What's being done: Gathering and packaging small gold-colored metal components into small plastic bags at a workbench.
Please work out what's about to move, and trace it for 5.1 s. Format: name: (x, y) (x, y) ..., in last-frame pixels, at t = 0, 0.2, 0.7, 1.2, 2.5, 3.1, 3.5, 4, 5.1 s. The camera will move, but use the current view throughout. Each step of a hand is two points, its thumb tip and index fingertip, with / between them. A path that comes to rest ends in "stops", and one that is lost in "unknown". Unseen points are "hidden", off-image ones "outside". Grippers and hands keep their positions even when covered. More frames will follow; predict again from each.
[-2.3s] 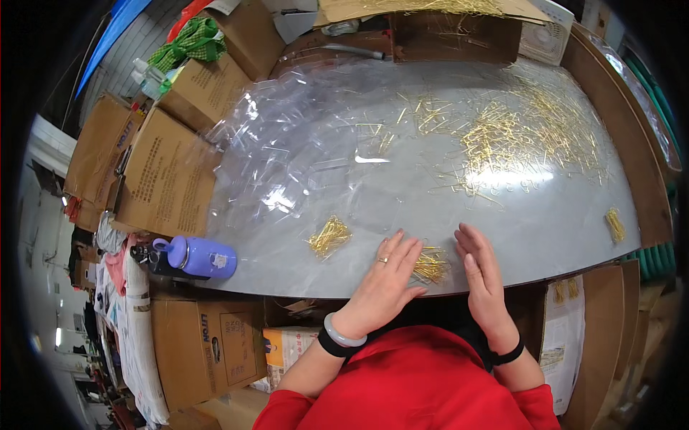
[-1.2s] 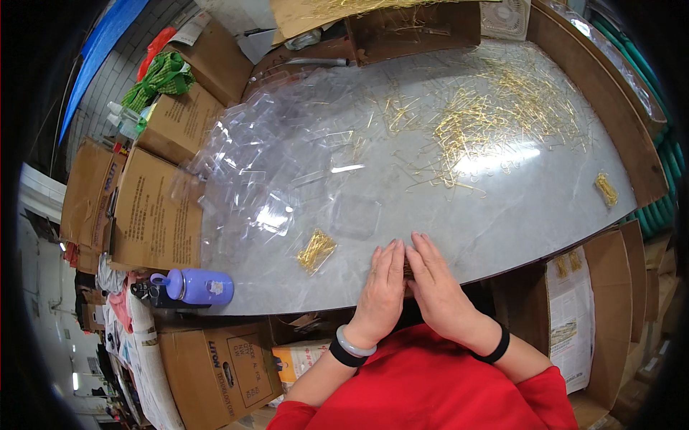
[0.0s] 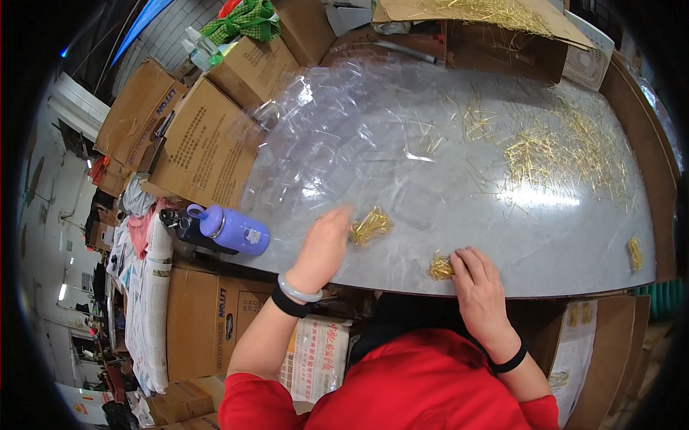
clear plastic pack of gold hooks: (369, 226) (382, 239) (393, 265) (429, 315) (440, 267) (455, 264) (453, 271) (458, 268) (458, 262)
left hand: (342, 225)/(347, 201) (354, 243)/(353, 221) (372, 257)/(367, 258) (412, 320)/(407, 323) (429, 279)/(425, 244) (449, 285)/(451, 247) stops
right hand: (462, 280)/(456, 256) (461, 278)/(458, 255) (464, 273)/(465, 250) (458, 270)/(458, 248) (460, 278)/(449, 259) (452, 298)/(468, 259) (468, 271)/(459, 247) (477, 250)/(481, 233) (481, 249)/(484, 225)

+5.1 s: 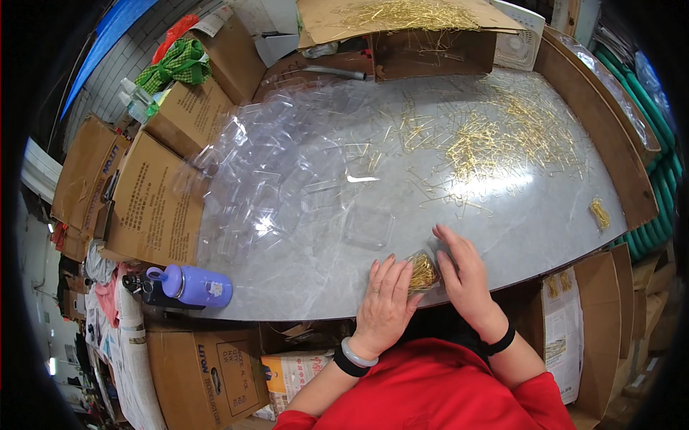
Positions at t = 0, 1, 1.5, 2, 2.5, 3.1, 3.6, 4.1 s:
clear plastic pack of gold hooks: (421, 272) (415, 275) (395, 281) (399, 280) (415, 273) (410, 275) (404, 278) (428, 260)
left hand: (418, 294)/(410, 263) (418, 296)/(405, 261) (408, 300)/(375, 251) (411, 313)/(381, 250) (416, 296)/(406, 259) (415, 300)/(400, 256) (407, 319)/(377, 248) (410, 305)/(378, 249)
right hand: (441, 254)/(438, 231) (434, 279)/(433, 252) (402, 287)/(404, 258) (404, 283)/(412, 261) (430, 274)/(422, 251) (422, 274)/(415, 249) (401, 298)/(402, 258) (426, 276)/(436, 241)

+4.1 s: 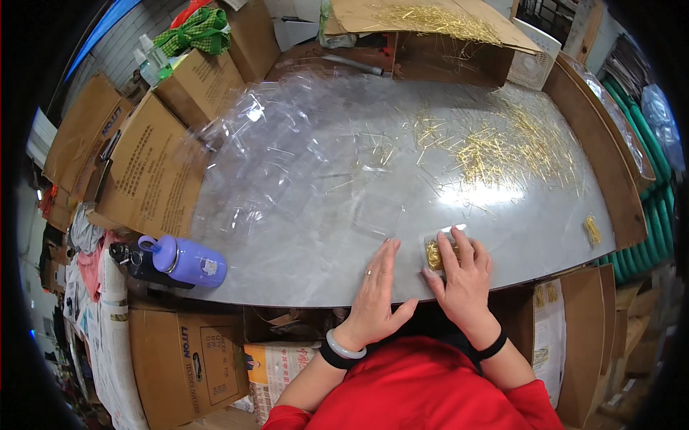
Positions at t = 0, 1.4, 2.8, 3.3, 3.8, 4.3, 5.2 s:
clear plastic pack of gold hooks: (440, 253) (589, 232) stops
small bunch of gold hooks: hidden hidden (429, 227) (436, 227) (453, 223) (431, 224) (423, 243)
small clear plastic pack: (378, 216) (378, 216) (378, 216) (341, 228) (309, 238) (316, 241) (316, 241)
left hand: (413, 298)/(388, 239) (408, 295)/(400, 251) (370, 269)/(394, 230) (364, 228)/(388, 183) (326, 263)/(290, 225) (420, 284)/(403, 240) (432, 283)/(399, 235)
right hand: (428, 271)/(442, 239) (553, 221)/(570, 199) (440, 259)/(436, 219) (447, 255)/(449, 214) (426, 291)/(435, 246) (441, 270)/(429, 249) (459, 250)/(459, 214)

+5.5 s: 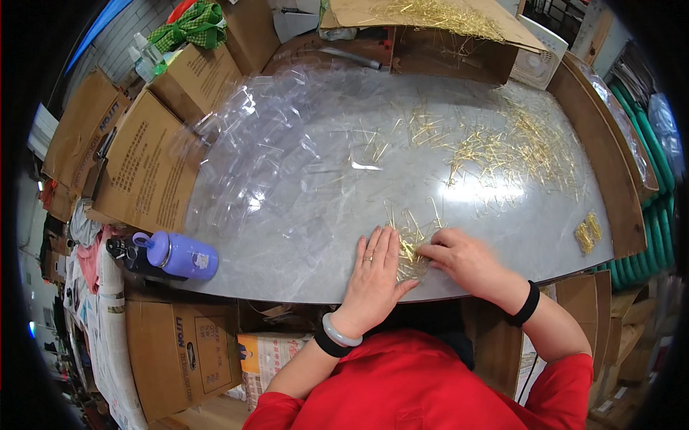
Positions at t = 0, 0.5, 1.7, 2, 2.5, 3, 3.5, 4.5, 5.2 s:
small bunch of gold hooks: (411, 247) (402, 247) (415, 268) (413, 267) (399, 269) (392, 269) (396, 274) (401, 278) (403, 277)
left hand: (414, 283)/(394, 232) (413, 279)/(378, 230) (414, 284)/(415, 244) (409, 290)/(404, 240) (377, 285)/(374, 238) (382, 290)/(381, 244) (389, 292)/(383, 256) (392, 282)/(395, 263) (386, 279)/(385, 266)
right hand: (433, 271)/(427, 247) (411, 244)/(408, 216) (433, 267)/(427, 240) (432, 296)/(441, 246) (406, 288)/(416, 236) (408, 290)/(400, 257) (407, 292)/(400, 260) stops

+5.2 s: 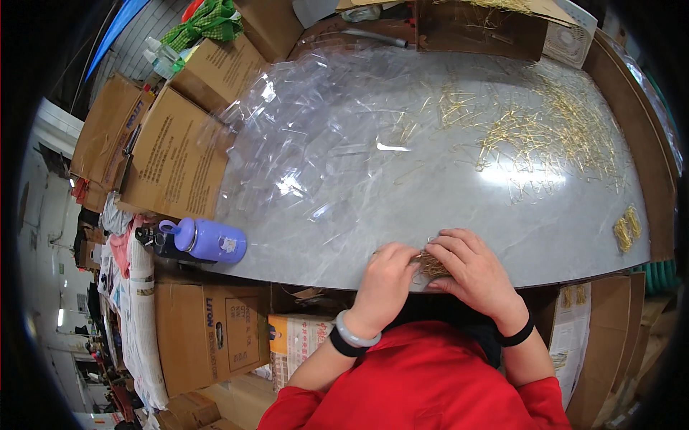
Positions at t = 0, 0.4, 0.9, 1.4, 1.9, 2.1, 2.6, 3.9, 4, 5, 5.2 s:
small bunch of gold hooks: (431, 264) (430, 267) (439, 261) (458, 261) (456, 266) (455, 264) (457, 259) (450, 257) (450, 257) (428, 266) (433, 262)
left hand: (414, 266)/(413, 252) (411, 270)/(405, 248) (426, 284)/(427, 229) (448, 278)/(455, 238) (444, 278)/(452, 248) (444, 278)/(455, 250) (444, 276)/(455, 236) (446, 274)/(445, 229) (445, 274)/(445, 229) (424, 279)/(425, 244) (354, 257)/(352, 245)
right hand: (434, 286)/(431, 248) (432, 293)/(428, 252) (438, 280)/(440, 238) (485, 283)/(496, 242) (491, 276)/(494, 255) (484, 257)/(481, 244) (467, 277)/(472, 250) (462, 272)/(462, 225) (460, 271)/(461, 225) (444, 274)/(433, 248) (447, 274)/(433, 250)

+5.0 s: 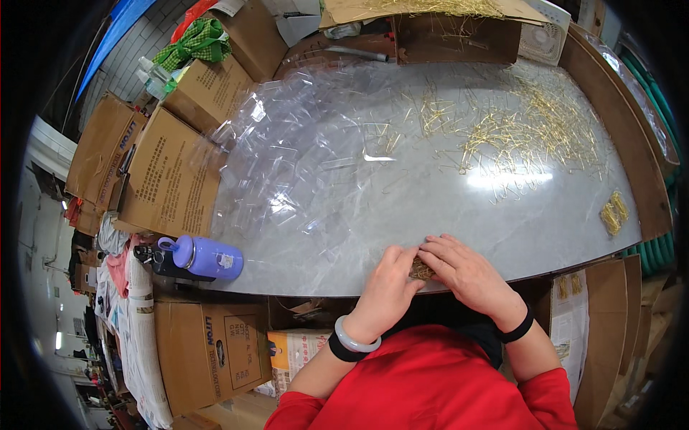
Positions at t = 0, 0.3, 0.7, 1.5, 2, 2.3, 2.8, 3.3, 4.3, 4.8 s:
small bunch of gold hooks: (421, 269) (426, 265) (426, 264) (414, 271) (397, 315) (395, 322) (409, 272) (423, 265) stops
small clear plastic pack: (326, 231) (326, 231) (344, 244) (410, 312) (393, 319) (390, 321) (406, 270) (418, 266) (427, 264) (427, 263)
left hand: (418, 282)/(417, 248) (350, 266)/(346, 255) (325, 247)/(323, 252) (389, 314)/(390, 319) (389, 322)/(388, 326) (385, 327)/(385, 328) (396, 280)/(393, 248) (416, 279)/(403, 245) (421, 283)/(418, 253) (419, 283)/(415, 250)
right hand: (437, 275)/(424, 251) (440, 275)/(425, 253) (444, 276)/(433, 249) (444, 277)/(422, 260) (423, 326)/(407, 312) (420, 326)/(403, 314) (428, 273)/(412, 260) (454, 267)/(453, 248) (446, 247)/(449, 242) (448, 259)/(446, 249)

